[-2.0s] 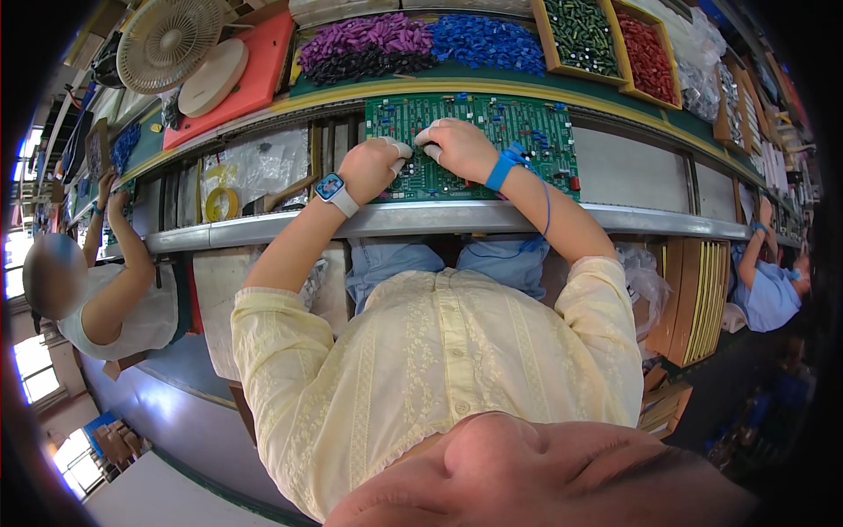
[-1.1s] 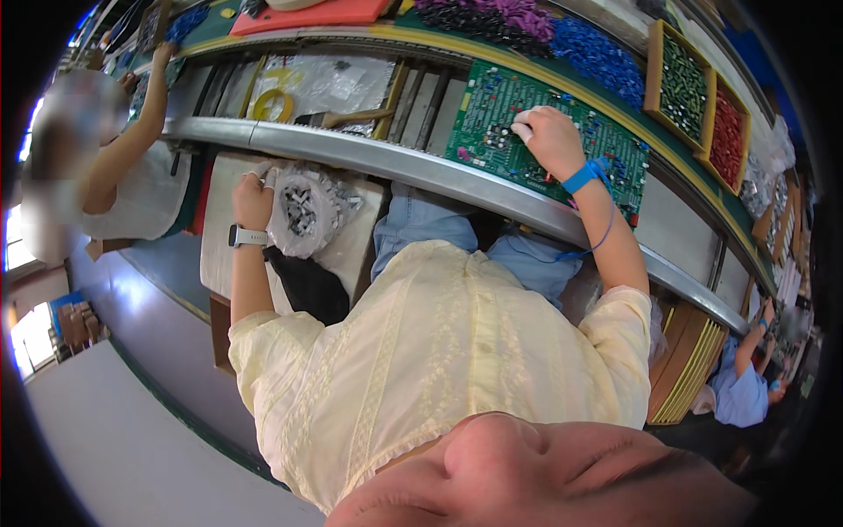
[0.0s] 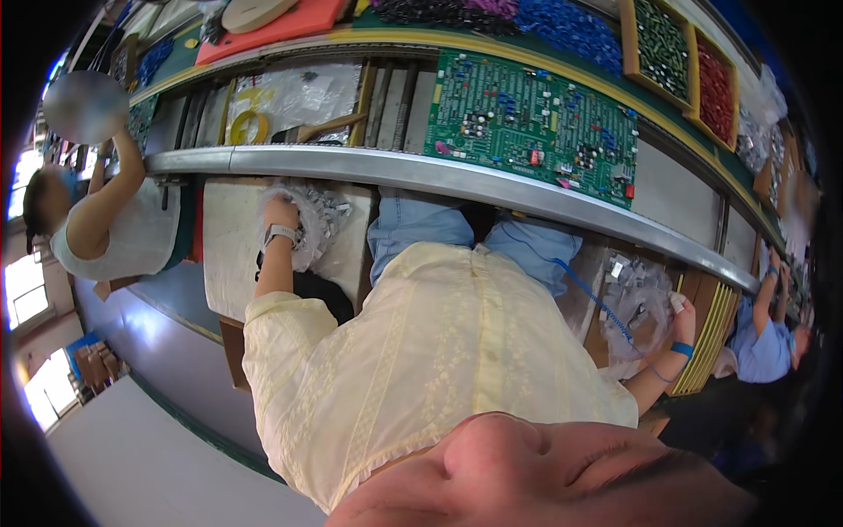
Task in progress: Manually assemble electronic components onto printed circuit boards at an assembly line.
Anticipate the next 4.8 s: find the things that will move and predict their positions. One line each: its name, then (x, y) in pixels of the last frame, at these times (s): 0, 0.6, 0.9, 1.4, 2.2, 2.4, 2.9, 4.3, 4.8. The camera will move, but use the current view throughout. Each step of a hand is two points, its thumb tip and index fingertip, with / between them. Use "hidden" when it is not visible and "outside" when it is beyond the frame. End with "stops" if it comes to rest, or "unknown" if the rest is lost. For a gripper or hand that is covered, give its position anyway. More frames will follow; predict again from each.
green circuit board: (537, 128) (537, 128) (537, 128) (537, 128) (537, 128) (537, 128) (537, 128) (555, 126) (618, 145)
green circuit board: (142, 121) (142, 121) (142, 121) (142, 121) (142, 121) (142, 121) (142, 121) (142, 121) (189, 112)
small gray component: hidden hidden hidden hidden (293, 171) (386, 117) (445, 129) hidden hidden
left hand: (290, 205)/(286, 198) (289, 212)/(289, 205) (288, 211)/(286, 204) (287, 213)/(282, 210) (288, 168)/(288, 157) (369, 127)/(374, 108) (440, 132)/(447, 123) (423, 136)/(437, 119) (208, 128)/(203, 115)
right hand: (670, 297)/(666, 296) (630, 321)/(635, 322) (638, 320)/(631, 313) (650, 317)/(647, 305) (525, 147)/(515, 123) (522, 147)/(512, 124) (518, 150)/(508, 130) (408, 206)/(403, 167) (511, 204)/(520, 170)

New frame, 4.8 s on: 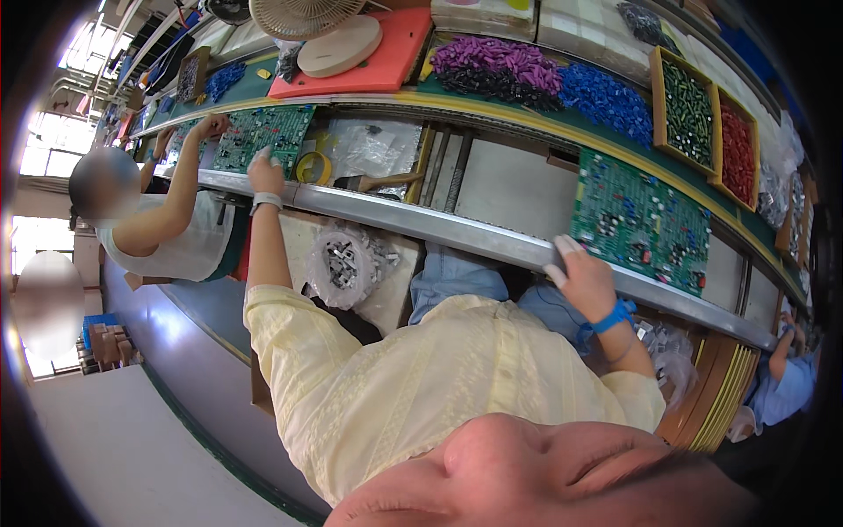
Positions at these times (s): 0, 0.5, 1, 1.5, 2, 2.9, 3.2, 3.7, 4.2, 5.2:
green circuit board: (645, 220) (710, 251) (749, 285) (788, 304) stops
green circuit board: (263, 138) (268, 142) (293, 134) (327, 140) (375, 148) (472, 167) stops
left hand: (276, 157)/(272, 143) (245, 158)/(239, 147) (257, 153)/(252, 141) (284, 155)/(280, 139) (331, 157)/(324, 141) (419, 179)/(425, 170) (404, 156)/(412, 147) (418, 148)/(418, 142) stops
right hand: (549, 270)/(559, 239) (662, 282)/(669, 275) (713, 296)/(719, 297) (660, 176)/(661, 168) (727, 168)/(728, 159) (719, 175)/(721, 169) stops

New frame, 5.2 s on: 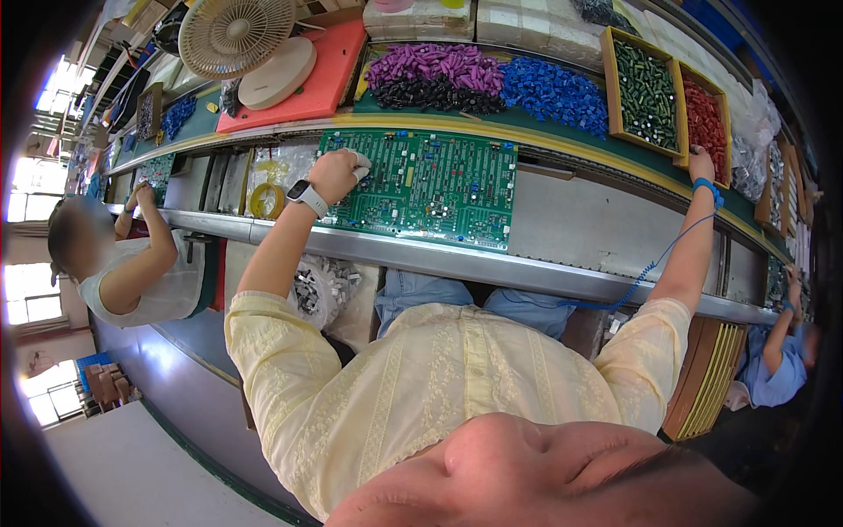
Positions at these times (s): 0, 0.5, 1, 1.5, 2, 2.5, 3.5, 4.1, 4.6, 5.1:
left hand: (362, 171)/(364, 166) (359, 165)/(361, 159) (427, 78)/(426, 71) (462, 66)/(450, 59) (458, 92)/(463, 85) (448, 191)/(454, 183) (466, 172)/(471, 164) (463, 185)/(460, 168) (471, 81)/(468, 70) (469, 77)/(461, 67)
right hand: (688, 149)/(692, 144) (688, 149)/(691, 144) (688, 152)/(690, 148) (702, 154)/(703, 146) (703, 144)/(705, 136) (565, 200)/(562, 186) (519, 237)/(515, 223) stops

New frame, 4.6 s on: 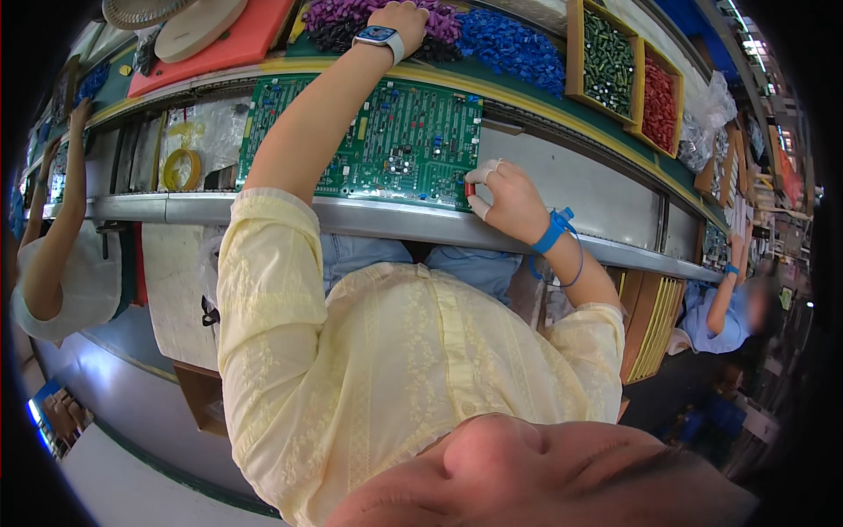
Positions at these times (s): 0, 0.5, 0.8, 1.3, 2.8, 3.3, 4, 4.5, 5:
small purple capacitor: hidden hidden (425, 58) (389, 135) (375, 192) (385, 195) stops
small blue capacitor: hidden hidden hidden hidden hidden hidden (496, 90) (445, 130) (443, 132)
left hand: (417, 28)/(415, 16) (418, 23)/(410, 13) (416, 62)/(405, 56) (372, 139)/(377, 123) (360, 191)/(364, 184) (372, 185)/(377, 176) (474, 64)/(476, 59) (472, 67)/(475, 61) (444, 79)/(446, 72)
right hand: (474, 195)/(472, 183) (471, 194)/(470, 183) (469, 193)/(465, 181) (468, 192)/(465, 180) (463, 190)/(464, 188) (512, 92)/(510, 87) (481, 97)/(481, 88) (443, 133)/(436, 128) (443, 135)/(435, 129)

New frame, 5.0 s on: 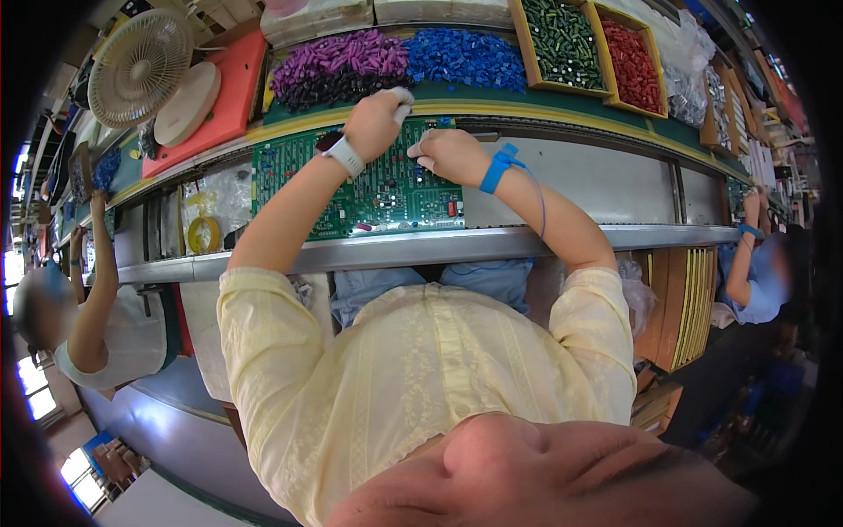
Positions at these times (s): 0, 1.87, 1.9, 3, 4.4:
left hand: (408, 107)/(409, 100) (376, 155)/(374, 143) (377, 156)/(374, 144) (410, 152)/(411, 136) (394, 186)/(394, 176)

